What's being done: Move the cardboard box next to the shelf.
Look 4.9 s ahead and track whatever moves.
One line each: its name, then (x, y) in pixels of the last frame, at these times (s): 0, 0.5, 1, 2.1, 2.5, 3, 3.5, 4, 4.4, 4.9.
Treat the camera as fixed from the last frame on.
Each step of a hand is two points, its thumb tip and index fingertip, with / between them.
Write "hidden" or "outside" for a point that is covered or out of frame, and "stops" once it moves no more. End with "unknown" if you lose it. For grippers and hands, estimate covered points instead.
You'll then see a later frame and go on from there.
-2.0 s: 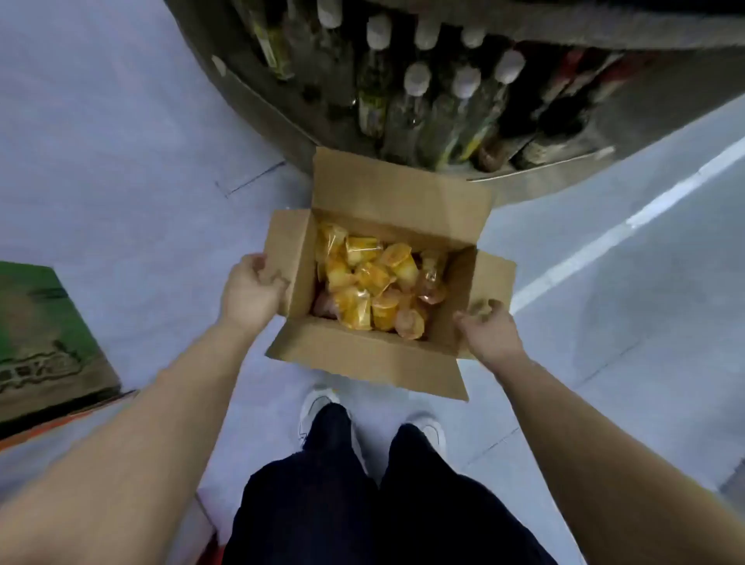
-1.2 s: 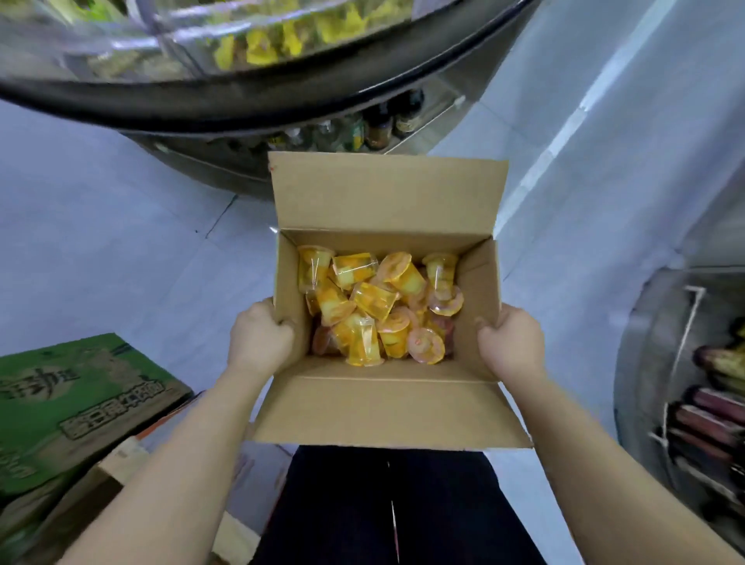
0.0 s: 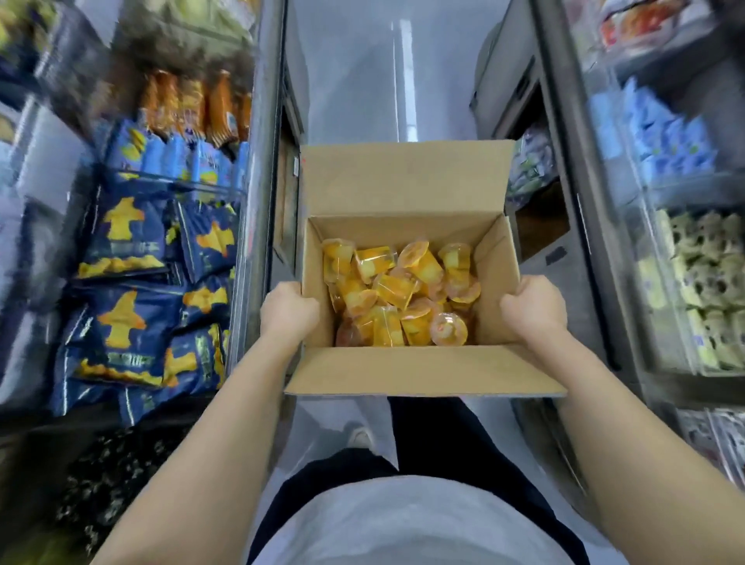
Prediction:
open cardboard box: (410, 277) (411, 70) outside outside outside outside outside outside outside outside
left hand: (309, 306)/(312, 311) (332, 67)/(332, 72) outside outside outside outside outside outside outside outside
right hand: (515, 301)/(508, 306) (495, 54)/(494, 47) outside outside outside outside outside outside outside outside

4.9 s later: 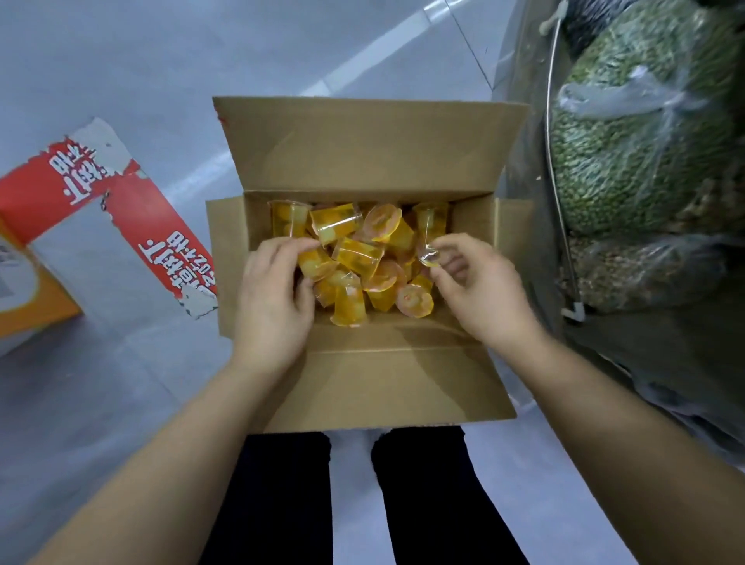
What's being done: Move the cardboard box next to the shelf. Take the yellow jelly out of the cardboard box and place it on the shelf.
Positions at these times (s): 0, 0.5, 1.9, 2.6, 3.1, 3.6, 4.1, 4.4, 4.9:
left hand: (299, 280)/(306, 239) (314, 271)/(324, 242) unknown
right hand: (436, 270)/(432, 237) (388, 252)/(398, 220) unknown

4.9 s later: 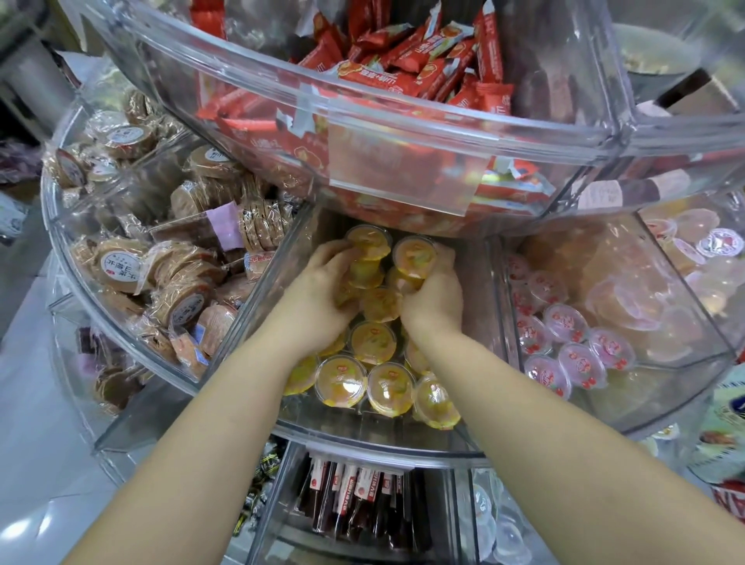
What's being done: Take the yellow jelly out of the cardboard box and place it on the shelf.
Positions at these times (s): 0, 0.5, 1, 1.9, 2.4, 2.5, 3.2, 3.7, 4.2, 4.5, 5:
yellow jelly cup: hidden hidden hidden outside outside outside outside (410, 479) (393, 317) (355, 308) (343, 283)
yellow jelly cup: hidden hidden hidden outside outside outside outside (515, 428) (472, 331) (441, 320) (403, 287)
left hand: (361, 301)/(362, 249) (364, 300)/(361, 243) (199, 387)/(195, 371) outside outside outside outside (484, 507)/(406, 428) (438, 349)/(387, 262) (394, 337)/(363, 284) (360, 305)/(332, 247)
right hand: (409, 277)/(432, 243) (395, 276)/(426, 253) (279, 390)/(265, 384) outside outside outside outside (466, 503)/(488, 396) (452, 384)/(452, 266) (397, 358)/(431, 293) (368, 299)/(404, 265)

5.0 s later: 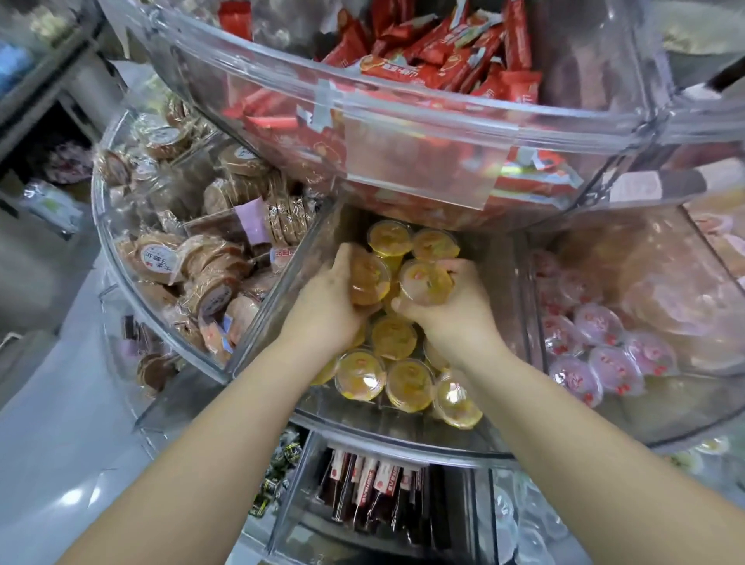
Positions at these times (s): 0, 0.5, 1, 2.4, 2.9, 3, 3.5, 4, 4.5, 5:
yellow jelly cup: (365, 278) (364, 277) (360, 277) (360, 267) stops
yellow jelly cup: (425, 283) (410, 289) (410, 279) stops
left hand: (381, 300)/(354, 242) (366, 273)/(345, 266) (352, 296)/(362, 283) (363, 292)/(368, 284) (226, 389)/(237, 378) (170, 485)/(176, 480) outside outside outside outside
right hand: (389, 294)/(427, 261) (420, 275)/(418, 268) (417, 268)/(425, 265) (415, 271)/(418, 276) (306, 387)/(306, 397) (222, 488)/(215, 506) outside outside outside outside

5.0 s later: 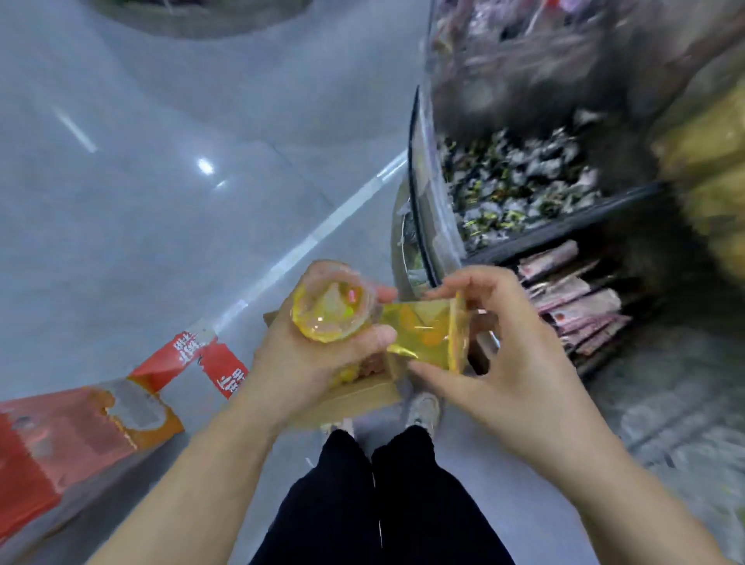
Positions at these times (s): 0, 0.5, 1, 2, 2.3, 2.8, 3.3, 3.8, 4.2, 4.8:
yellow jelly cup: (333, 306) outside outside outside outside outside outside outside outside outside
yellow jelly cup: (426, 334) outside outside outside outside outside stops
left hand: (396, 346)/(366, 299) outside outside outside outside outside outside outside outside (319, 355)/(321, 346)

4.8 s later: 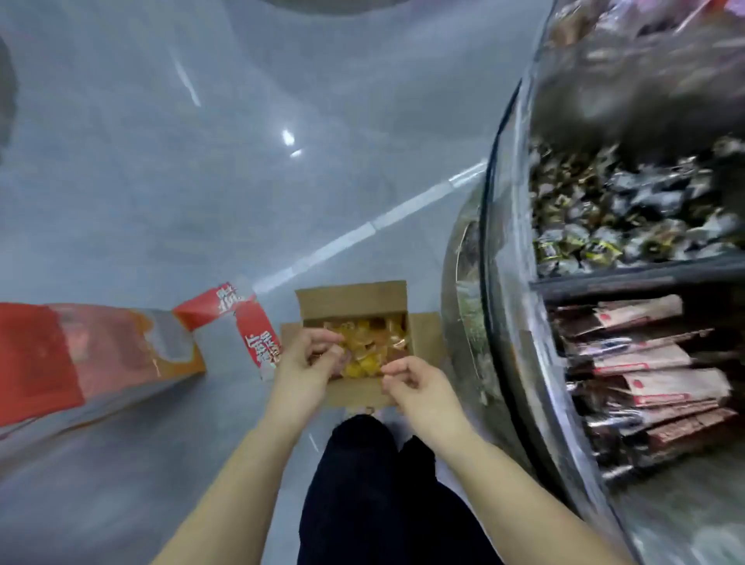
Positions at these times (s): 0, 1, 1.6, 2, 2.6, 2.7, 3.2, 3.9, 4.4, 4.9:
yellow jelly cup: hidden (339, 338) (361, 260) hidden hidden hidden hidden outside outside outside
yellow jelly cup: hidden (363, 336) (452, 300) hidden hidden hidden outside outside outside hidden
left hand: (338, 347)/(342, 338) (344, 347)/(331, 330) (378, 305)/(397, 210) unknown
right hand: (385, 382)/(379, 380) (354, 345)/(362, 329) (417, 322)/(459, 254) unknown

